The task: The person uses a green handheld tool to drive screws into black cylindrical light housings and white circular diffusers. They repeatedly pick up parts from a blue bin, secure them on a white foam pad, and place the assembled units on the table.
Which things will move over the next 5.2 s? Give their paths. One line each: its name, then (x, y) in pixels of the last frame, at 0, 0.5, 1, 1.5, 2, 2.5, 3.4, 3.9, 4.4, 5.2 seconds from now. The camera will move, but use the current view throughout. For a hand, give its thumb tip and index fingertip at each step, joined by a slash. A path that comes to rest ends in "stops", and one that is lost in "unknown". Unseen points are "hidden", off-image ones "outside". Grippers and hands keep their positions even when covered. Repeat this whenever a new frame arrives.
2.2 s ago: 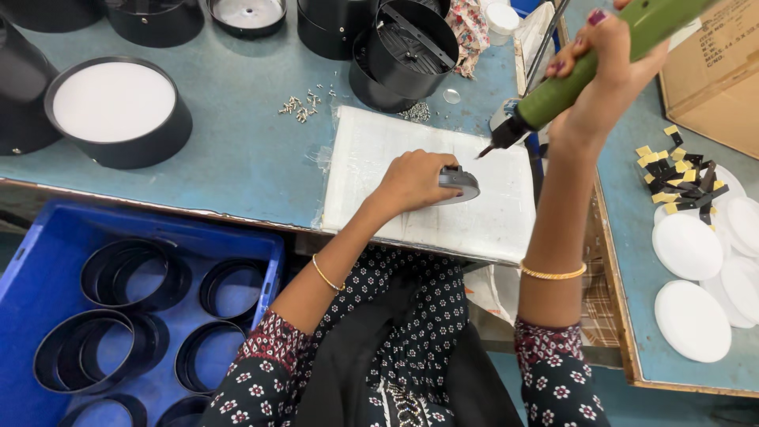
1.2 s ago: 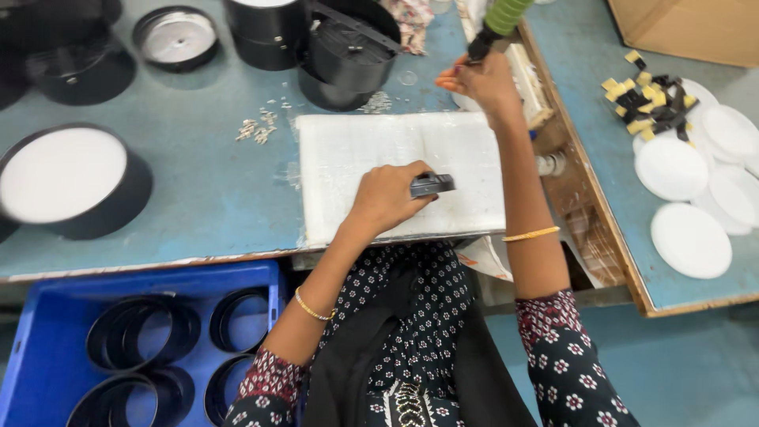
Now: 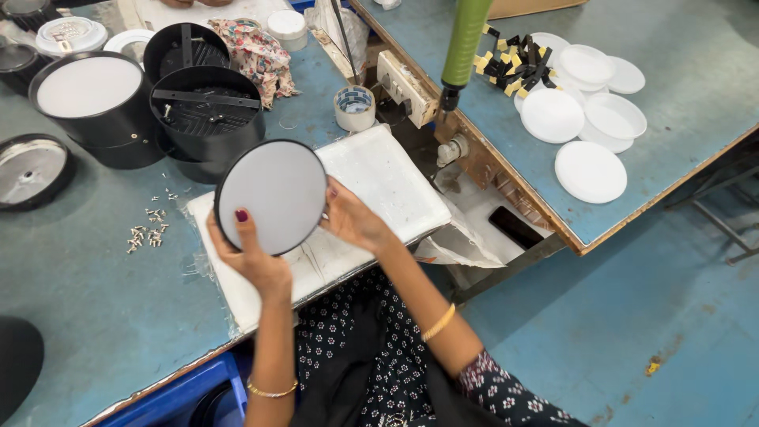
green electric screwdriver: (465, 45) (465, 45) (376, 33) (358, 62) (332, 86) (324, 101) (382, 76) stops
shallow black lamp base: (272, 197) (311, 214) (331, 200) (334, 202) (333, 208) (329, 209) (329, 211) (327, 211) (299, 206) (301, 203)
white diffuser disc: (273, 197) hidden hidden hidden hidden hidden hidden hidden hidden (311, 200)
left hand: (244, 213)/(232, 202) (322, 230)/(309, 197) (338, 213)/(331, 192) (341, 215)/(330, 200) (339, 221)/(325, 210) (336, 223)/(323, 212) (333, 225)/(326, 207) (333, 224)/(324, 208) (308, 214)/(294, 198) (297, 196)/(294, 204)
right hand: (325, 194)/(311, 172) (324, 214)/(308, 188) (340, 25)/(356, 8) (303, 104)/(316, 93) (296, 115)/(311, 104) (296, 119)/(311, 110) (331, 174)/(328, 136) (314, 170)/(312, 166) (317, 151)/(316, 150) (317, 230)/(315, 222)

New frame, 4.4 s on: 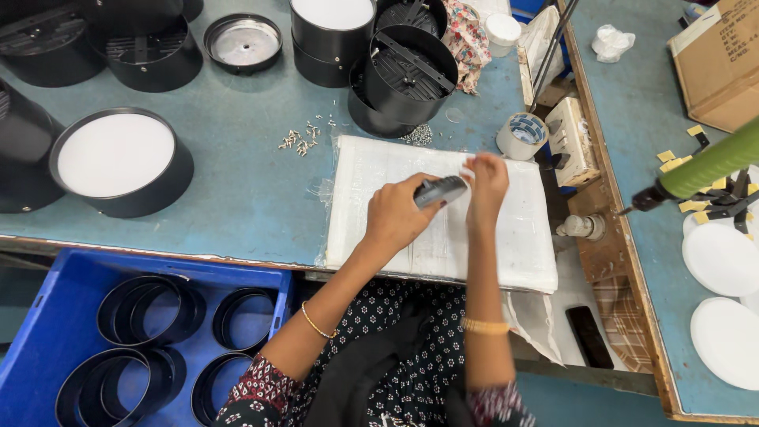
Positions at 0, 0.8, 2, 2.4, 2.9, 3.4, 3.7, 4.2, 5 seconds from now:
shallow black lamp base: (438, 191) (435, 187) (425, 184) (425, 183) (431, 183) (441, 184) (437, 183) (444, 181) (422, 194)
white diffuser disc: hidden (453, 189) (446, 193) (443, 192) (451, 195) (462, 195) (463, 197) (466, 192) (471, 245)
left hand: (441, 203)/(437, 182) (447, 183)/(434, 186) (435, 178)/(423, 180) (433, 178)/(422, 182) (440, 172)/(428, 179) (453, 178)/(435, 186) (447, 173)/(433, 179) (455, 176)/(436, 186) (425, 167)/(419, 173)
right hand: (477, 151)/(475, 150) (426, 216)/(429, 209) (447, 211)/(454, 177) (452, 210)/(455, 177) (449, 214)/(461, 179) (462, 212)/(460, 195) (464, 215)/(467, 192) (468, 199)/(467, 184) (475, 253)/(475, 239)

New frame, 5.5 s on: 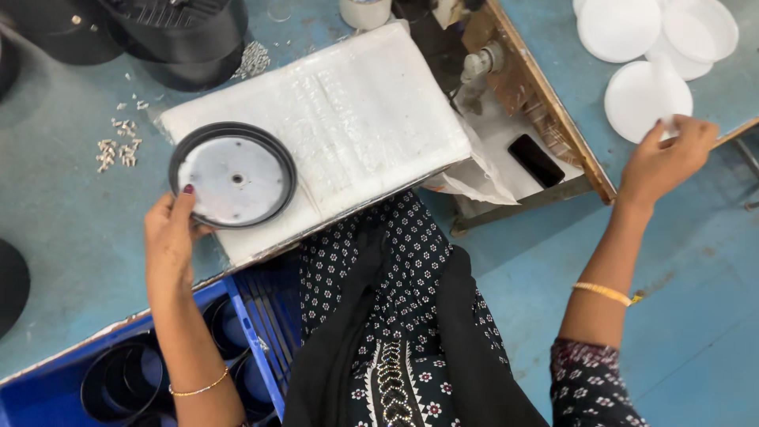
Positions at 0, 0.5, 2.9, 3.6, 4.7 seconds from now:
shallow black lamp base: (232, 176) (246, 178) hidden outside outside
white diffuser disc: (668, 90) (627, 91) (678, 78) stops
black cylindrical light housing: (180, 18) hidden hidden outside (293, 135)
ribbed black light module with diffuser: (176, 9) hidden hidden hidden (311, 152)
left hand: (187, 189)/(203, 194) (211, 207)/(222, 205) unknown
right hand: (657, 128)/(666, 119) (616, 94)/(609, 81) (371, 135)/(371, 130) (376, 135)/(375, 131) (387, 133)/(384, 129)

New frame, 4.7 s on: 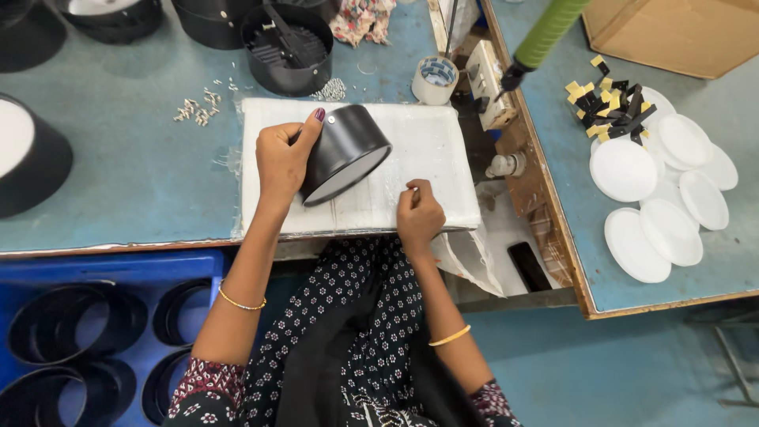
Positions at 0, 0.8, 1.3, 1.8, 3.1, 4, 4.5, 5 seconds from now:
green electric screwdriver: (546, 36) (486, 35) (475, 28) (473, 26) (453, 23) (430, 14) (449, 17) (535, 15)
black cylindrical light housing: (343, 154) (362, 190) (368, 187) (367, 186) (369, 188) (361, 184) (366, 182) (361, 165)
ribbed black light module with diffuser: (349, 176) (364, 215) (371, 210) (371, 208) (370, 209) (369, 206) (373, 204) (372, 184)
left hand: (320, 114)/(300, 157) (354, 140)/(333, 185) (362, 135)/(337, 183) (365, 132)/(341, 180) (381, 131)/(366, 133) (219, 87)/(198, 76) (342, 234)/(319, 171) (348, 207)/(318, 130)
right hand: (414, 188)/(413, 184) outside/(467, 2) outside (429, 12)/(436, 1) outside outside outside outside

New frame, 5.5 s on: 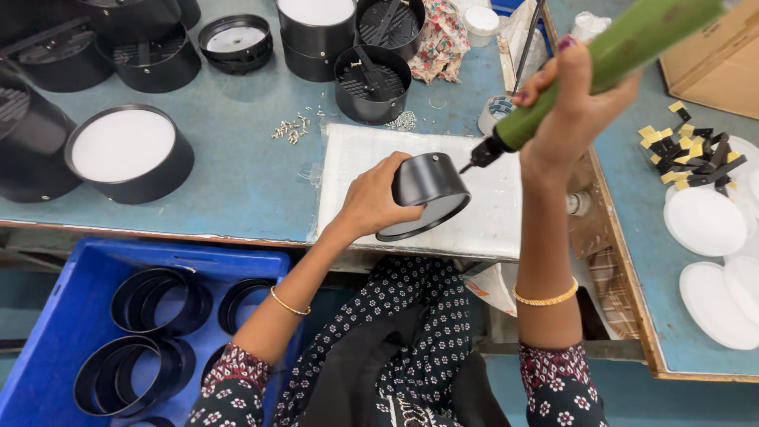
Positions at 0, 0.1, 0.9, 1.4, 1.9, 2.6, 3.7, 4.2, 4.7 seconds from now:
green electric screwdriver: (587, 69) (560, 63) (472, 40) (460, 47) (469, 47) (445, 28) (579, 57) (625, 81) (625, 81)
black bracket strip with yellow tape: hidden hidden hidden hidden hidden hidden (438, 191) (405, 190) (475, 210)
ribbed black light module with diffuser: (427, 216) (423, 214) (422, 214) (423, 214) (418, 214) (427, 210) (436, 204) (420, 201) (419, 214)
left hand: (420, 210)/(410, 162) (414, 208)/(405, 162) (410, 208)/(402, 164) (410, 208)/(402, 164) (426, 156)/(427, 147) (368, 139)/(367, 138) (423, 250)/(429, 230) (411, 234)/(404, 207) (400, 229)/(400, 204)
right hand: (574, 43)/(595, 39) (547, 39)/(573, 31) (493, 30)/(511, 29) (487, 27)/(500, 26) (488, 17)/(500, 17) (441, 29)/(470, 11) (571, 62)/(626, 36) (411, 201)/(427, 204) (483, 162)/(479, 175)

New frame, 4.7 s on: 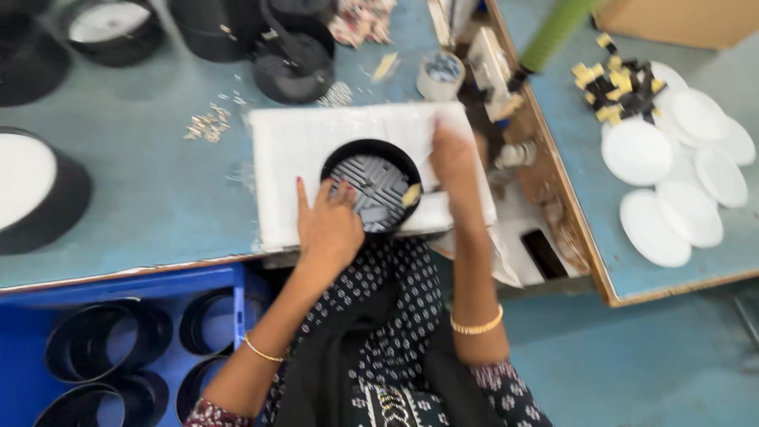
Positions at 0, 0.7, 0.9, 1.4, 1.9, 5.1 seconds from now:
black cylindrical light housing: (370, 187) (365, 190) (364, 191) (369, 187) (374, 171) outside
black bracket strip with yellow tape: (425, 190) (658, 118) (660, 92) (660, 92) (660, 92) hidden
ribbed black light module with diffuser: (371, 192) (359, 196) (357, 197) (358, 191) (368, 164) (368, 164)
left hand: (354, 214)/(348, 187) (346, 218)/(345, 193) (345, 216)/(344, 192) (382, 238)/(381, 229) (317, 160)/(321, 142) outside
right hand: (426, 132)/(424, 146) (649, 101)/(658, 84) (685, 63)/(729, 37) (486, 200)/(481, 196) (404, 173)/(396, 165) (424, 164)/(440, 146)

